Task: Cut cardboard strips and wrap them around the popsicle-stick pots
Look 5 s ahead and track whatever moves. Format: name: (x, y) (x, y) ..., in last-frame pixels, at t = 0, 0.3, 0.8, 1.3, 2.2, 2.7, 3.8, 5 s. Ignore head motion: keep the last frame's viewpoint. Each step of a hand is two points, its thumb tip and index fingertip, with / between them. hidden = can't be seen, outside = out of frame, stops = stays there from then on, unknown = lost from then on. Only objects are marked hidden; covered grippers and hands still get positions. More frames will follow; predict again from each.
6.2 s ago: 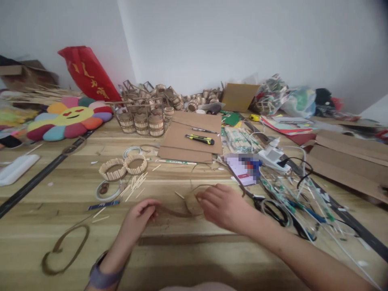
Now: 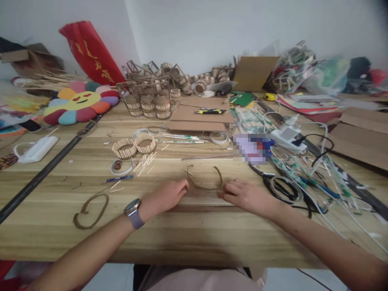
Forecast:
long brown cardboard strip: (204, 193) (198, 194) (199, 194) (205, 194) (204, 194) (206, 200) (216, 203) (210, 186)
straight brown cardboard strip: (200, 209) (200, 209) (200, 209) (202, 210) (199, 138) (194, 144) stops
thin roll of white double-sided tape: (283, 188) (283, 188) (283, 188) (283, 188) (283, 188) (283, 188) (292, 180) (226, 178)
left hand: (183, 191)/(187, 191) (171, 191)/(171, 193) (196, 221)/(195, 201) (195, 219)/(195, 201) (189, 214)/(195, 202) (194, 216)/(197, 205) (195, 212)/(198, 207) (183, 177)/(185, 170)
right hand: (225, 196)/(222, 198) (228, 196)/(219, 197) (234, 197)/(223, 195) (232, 213)/(225, 206) (237, 129)/(236, 117) (321, 188)/(315, 193) (285, 193)/(281, 189) (225, 188)/(219, 188)

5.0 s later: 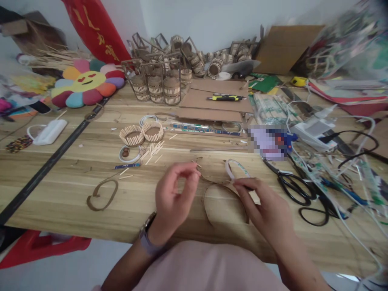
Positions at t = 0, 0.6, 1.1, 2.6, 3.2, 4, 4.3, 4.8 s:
long brown cardboard strip: (223, 185) (219, 187) (228, 185) (218, 195) (201, 200) (227, 199) stops
thin roll of white double-sided tape: (239, 175) (233, 176) (234, 171) (286, 193) (219, 218) (206, 214) stops
left hand: (194, 174)/(198, 167) (168, 157)/(174, 154) (166, 191)/(168, 192) (194, 215)/(199, 203) (194, 222)/(198, 210) (191, 228)/(191, 213) stops
right hand: (238, 187)/(231, 186) (232, 186)/(229, 183) (228, 180)/(222, 177) (279, 196)/(274, 191) (203, 200)/(207, 206) (187, 194)/(187, 201) stops

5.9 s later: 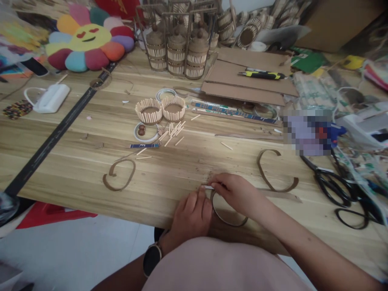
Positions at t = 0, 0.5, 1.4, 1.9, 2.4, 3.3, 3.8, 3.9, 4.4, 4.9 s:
long brown cardboard strip: (261, 192) (220, 186) (280, 198) (286, 200) (286, 200) (257, 168) (229, 181) (225, 181) (231, 196) (222, 188)
thin roll of white double-sided tape: (230, 208) (247, 207) (248, 211) (248, 213) (251, 216) (260, 230) (264, 215) (259, 212) (286, 235) (292, 248)
left hand: (209, 204)/(207, 199) (207, 197)/(210, 190) (208, 197)/(212, 189) (205, 184)/(209, 181) unknown
right hand: (213, 184)/(209, 191) (226, 185)/(224, 192) (227, 188)/(230, 196) (227, 191)/(229, 199) (233, 198)/(233, 204) (256, 208)/(255, 222) (241, 190)/(247, 196) (237, 190)/(244, 196) (254, 206)/(261, 211) (261, 217)/(268, 223)

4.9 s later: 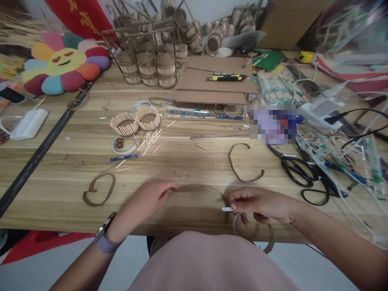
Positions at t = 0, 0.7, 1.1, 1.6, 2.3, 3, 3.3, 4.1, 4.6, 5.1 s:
long brown cardboard strip: (200, 187) (225, 178) (198, 182) (213, 185) (215, 185) (207, 185) (207, 185) (206, 184) (210, 185) (211, 185)
thin roll of white double-sided tape: (253, 232) (260, 224) (248, 210) (255, 209) (261, 208) (234, 205) (234, 205) (234, 205) (240, 205) (242, 207)
left hand: (168, 190)/(179, 191) (212, 179)/(212, 183) (221, 198)/(218, 199) (196, 204)/(201, 193) (210, 206)/(211, 193) (209, 205)/(210, 193) (208, 205)/(210, 194) (208, 204)/(210, 194) (211, 202)/(210, 197) (211, 202)/(210, 196)
right hand: (226, 208)/(237, 213) (235, 206)/(245, 212) (234, 189)/(238, 196) (233, 191)/(240, 196) (236, 188)/(245, 195) (214, 185)/(221, 192) (214, 184)/(222, 193) (213, 184)/(223, 194) (214, 184)/(227, 194) (218, 186)/(225, 198)

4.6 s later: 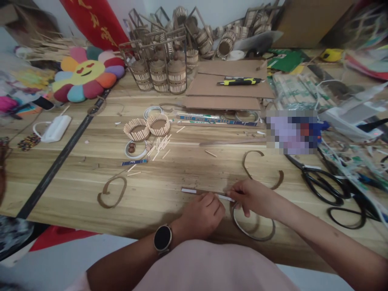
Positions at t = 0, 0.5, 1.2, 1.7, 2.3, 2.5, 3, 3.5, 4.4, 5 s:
long brown cardboard strip: (219, 195) (221, 194) (225, 196) (226, 196) (225, 196) (225, 196) (228, 198) (231, 197) (215, 199) (214, 198)
thin roll of white double-sided tape: (253, 220) (255, 222) (265, 218) (263, 221) (264, 221) (263, 222) (262, 223) (260, 224) (261, 228) (247, 225)
left hand: (221, 213)/(219, 207) (220, 213)/(220, 206) (221, 210)/(222, 203) (221, 207)/(224, 198) (223, 209)/(225, 198) (223, 209)/(227, 198) (222, 195)/(219, 197) (225, 199)/(225, 204) (198, 195)/(198, 195) (202, 196)/(207, 202)
right hand: (224, 193)/(238, 206) (228, 197)/(235, 210) (237, 200)/(245, 209) (235, 200)/(243, 205) (236, 199)/(241, 204) (236, 198)/(242, 204) (236, 200)/(242, 207) (236, 201)/(242, 209) (236, 204)/(243, 211) (224, 202)/(230, 208)

